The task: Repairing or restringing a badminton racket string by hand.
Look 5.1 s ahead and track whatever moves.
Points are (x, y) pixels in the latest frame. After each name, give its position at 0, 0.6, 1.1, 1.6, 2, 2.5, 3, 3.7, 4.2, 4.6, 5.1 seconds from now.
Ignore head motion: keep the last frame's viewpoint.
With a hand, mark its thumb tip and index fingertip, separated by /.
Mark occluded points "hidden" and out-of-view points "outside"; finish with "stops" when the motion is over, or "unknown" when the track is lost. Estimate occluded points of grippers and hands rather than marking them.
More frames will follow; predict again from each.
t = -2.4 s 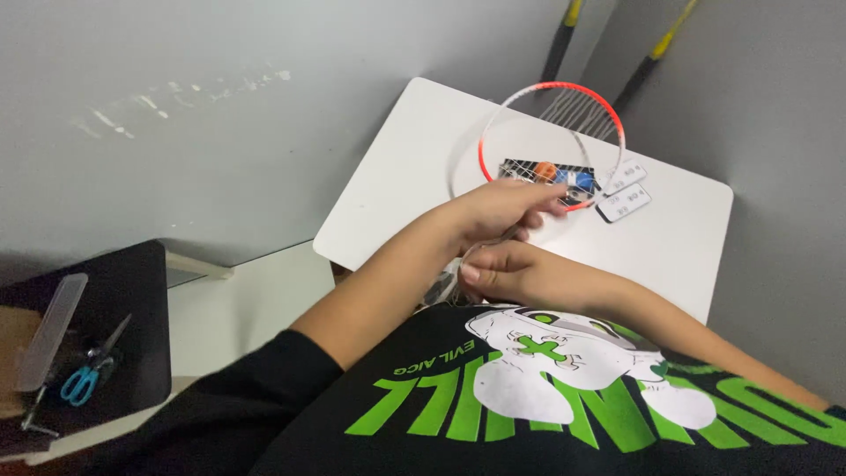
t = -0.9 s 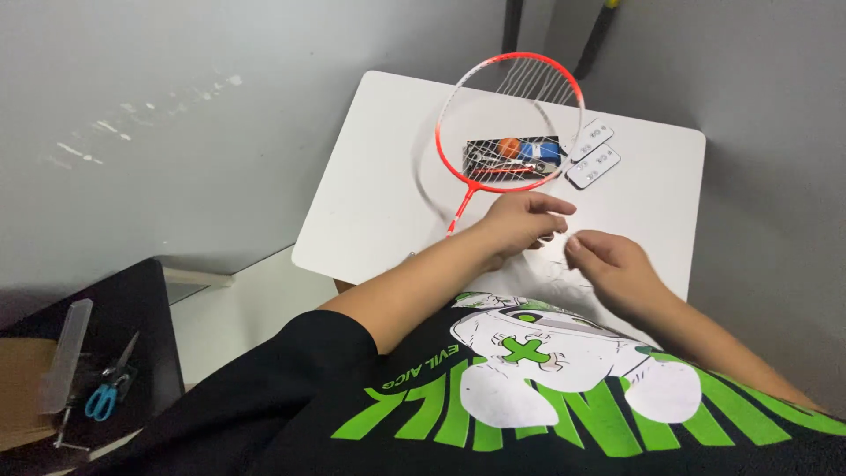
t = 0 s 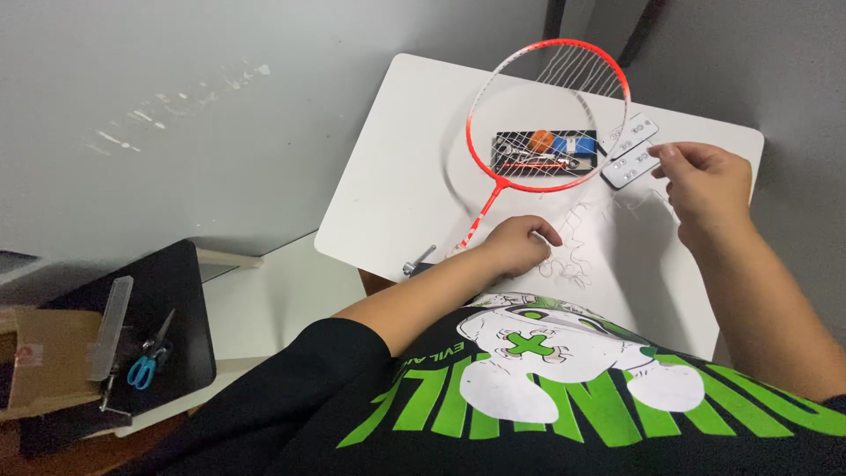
white racket string: (586, 234) (589, 229) (586, 226) (587, 225) (585, 207) (584, 211) (596, 160) (553, 208) (555, 210) (557, 210) (482, 100)
left hand: (542, 254)/(555, 247) (553, 254)/(559, 245) (554, 252)/(558, 244) (554, 251)/(558, 245) (546, 249)/(557, 244) (597, 129)/(599, 121) (572, 107)/(580, 104) (465, 103)/(466, 108) (464, 102)/(465, 107) (467, 92)/(470, 105) (445, 78)/(450, 76)
right hand: (666, 150)/(655, 151) (659, 143)/(643, 152) (659, 153)/(647, 154) (644, 155)/(634, 160) (633, 149)/(625, 154) (618, 147)/(616, 156) (623, 134)/(641, 114) (508, 91)/(515, 90) (503, 95)/(510, 95) (498, 90)/(505, 91) (498, 99)/(501, 94)

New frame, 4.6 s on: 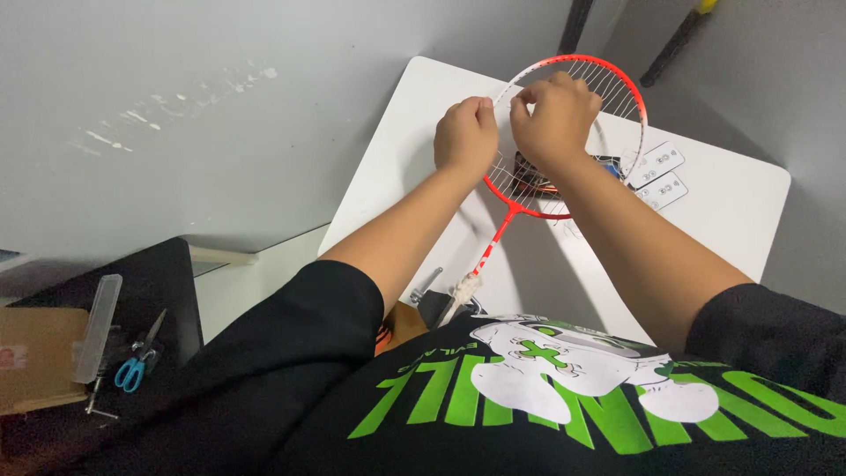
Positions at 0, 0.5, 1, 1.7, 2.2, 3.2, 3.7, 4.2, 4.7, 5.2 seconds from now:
red and white badminton racket: (556, 152) (555, 157) (542, 153) (540, 152) (540, 149) (536, 160) stops
white racket string: (568, 222) (499, 109) (471, 113) (471, 111) (320, 232) (382, 269) (378, 190) (446, 131) (475, 118) (628, 172)
left hand: (486, 101)/(488, 114) (462, 86)/(467, 85) (433, 100)/(437, 96) (461, 101)/(446, 110) (298, 235)/(293, 244) (425, 182)/(429, 200) (358, 202)/(355, 213) (442, 116)/(441, 139) (470, 112)/(461, 123) (458, 110)/(452, 123)
right hand: (518, 101)/(524, 102) (517, 109)/(520, 105) (457, 215)/(458, 194) (469, 214)/(468, 199) (460, 215)/(456, 192) (364, 356)/(373, 351) (396, 206)/(390, 166) (415, 198)/(408, 189) (629, 153)/(650, 113) (628, 181)/(634, 192)

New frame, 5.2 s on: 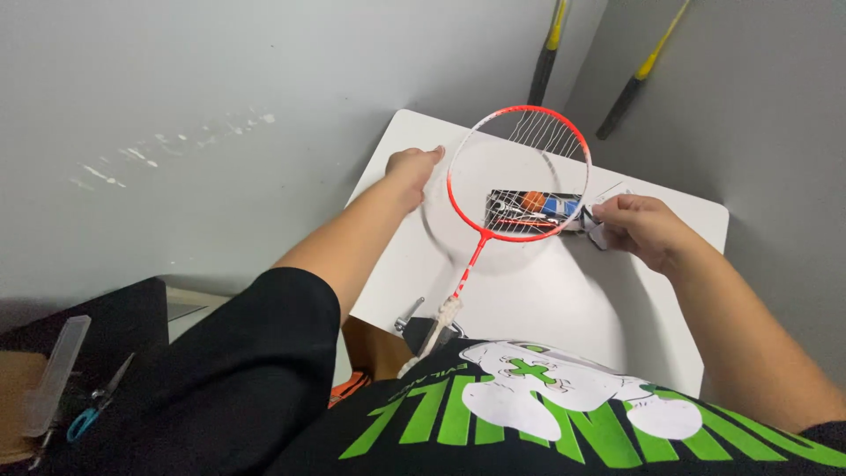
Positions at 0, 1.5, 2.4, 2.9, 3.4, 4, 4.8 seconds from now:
white racket string: (598, 201) (648, 189) (277, 258) (362, 227) (426, 172) (455, 137) (454, 135)
left hand: (443, 148)/(437, 160) (392, 146)/(383, 165) (197, 289)/(198, 315) (303, 217)/(314, 220) (401, 164)/(411, 150) (444, 132)/(450, 133) (439, 130)/(445, 132)
right hand: (598, 210)/(604, 220) (708, 219)/(707, 218) (389, 200)/(399, 204) (422, 244)/(430, 246) (429, 246)/(433, 245) stops

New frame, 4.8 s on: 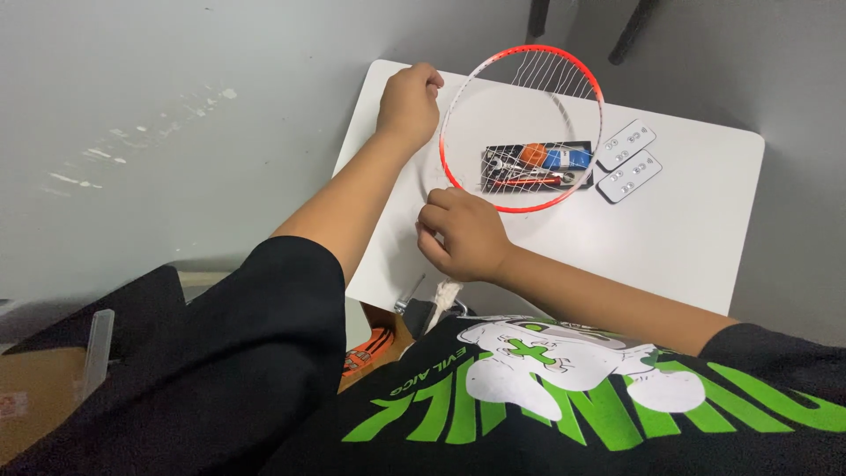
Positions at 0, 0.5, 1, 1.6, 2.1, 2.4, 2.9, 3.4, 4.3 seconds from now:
white racket string: (447, 90) (453, 86) (454, 86) (460, 83) (484, 84) (486, 81) (561, 92) (599, 118) (607, 122)
left hand: (428, 86)/(436, 86) (437, 83)/(445, 84) (436, 84)/(443, 85) (444, 82)/(453, 81) (470, 87)/(480, 84) (456, 99)/(468, 87) (560, 88)/(558, 88) (588, 118)/(586, 120) (599, 121)/(598, 125)
right hand: (427, 235)/(429, 232) (426, 236)/(430, 233) (428, 235)/(431, 232) (429, 235)/(432, 231) (432, 232)/(435, 229) (433, 233)/(436, 232) (435, 233)/(434, 229) (433, 239)/(424, 211) (433, 238)/(427, 215)

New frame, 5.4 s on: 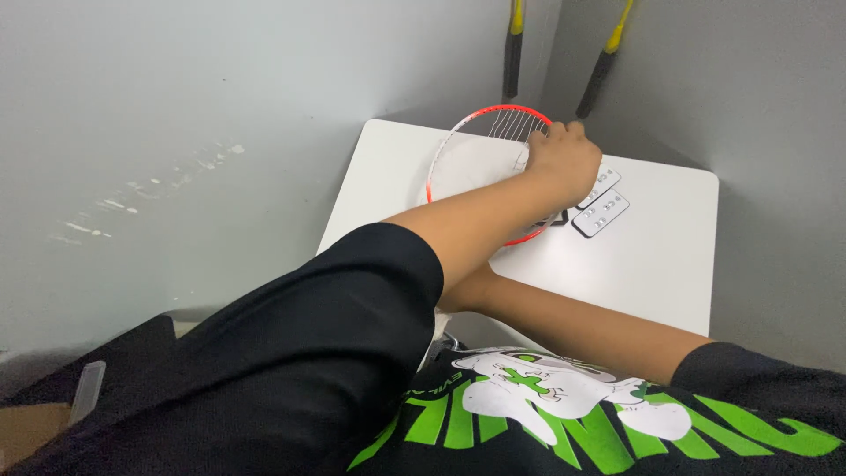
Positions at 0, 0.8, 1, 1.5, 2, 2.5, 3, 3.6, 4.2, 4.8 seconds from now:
red and white badminton racket: (492, 189) (464, 179) stops
white racket string: (522, 159) (618, 203) (612, 198) (558, 176) (502, 238) (487, 251) (505, 258) (520, 285) (510, 238) (508, 221)
left hand: (572, 179)/(572, 164) (601, 205)/(618, 187) (600, 194)/(613, 187) (642, 220)/(641, 224) (499, 205)/(503, 215) (475, 273)/(483, 292) (495, 272)/(494, 296) (507, 287)/(512, 299) (508, 268)/(506, 286) (506, 262)/(500, 287)
right hand: (416, 290)/(412, 268) (559, 225)/(582, 206) (566, 181)/(562, 186) (566, 173)/(561, 176) (507, 301)/(515, 320) (479, 369)/(486, 374) (487, 356)/(489, 353) (548, 206)/(549, 214) (533, 192)/(517, 201) (532, 153)/(528, 172)

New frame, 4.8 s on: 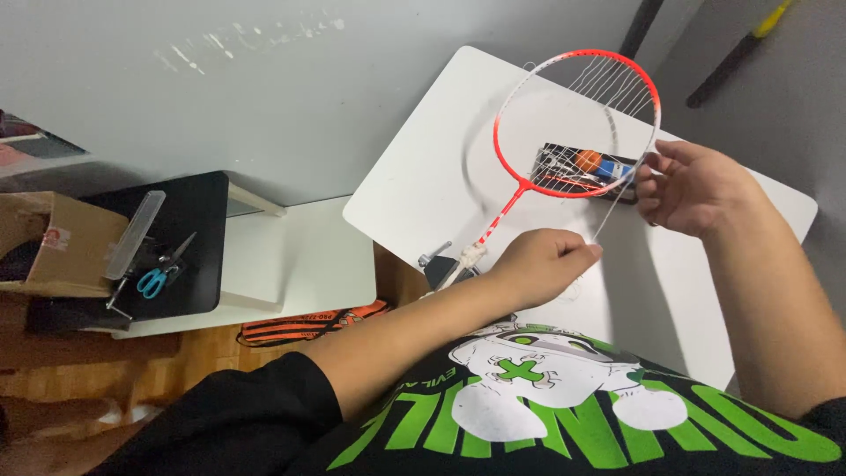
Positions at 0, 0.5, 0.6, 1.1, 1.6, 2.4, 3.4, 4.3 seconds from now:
white racket string: (612, 209) (639, 214) (656, 209) (688, 182) (571, 280) (636, 225) (601, 241) (626, 302)
left hand: (598, 252)/(578, 275) (573, 250)/(562, 270) (563, 238)/(564, 245) (543, 225)/(546, 229) (604, 238)/(592, 263) (554, 259)/(565, 255) (593, 208)/(590, 198) (651, 227)/(662, 235)
right hand: (668, 141)/(655, 161) (679, 130)/(673, 153) (679, 134)/(699, 164) (757, 201)/(768, 211) (546, 323)/(553, 336) (625, 214)/(659, 206) (605, 210)/(597, 212) (654, 244)/(641, 248)

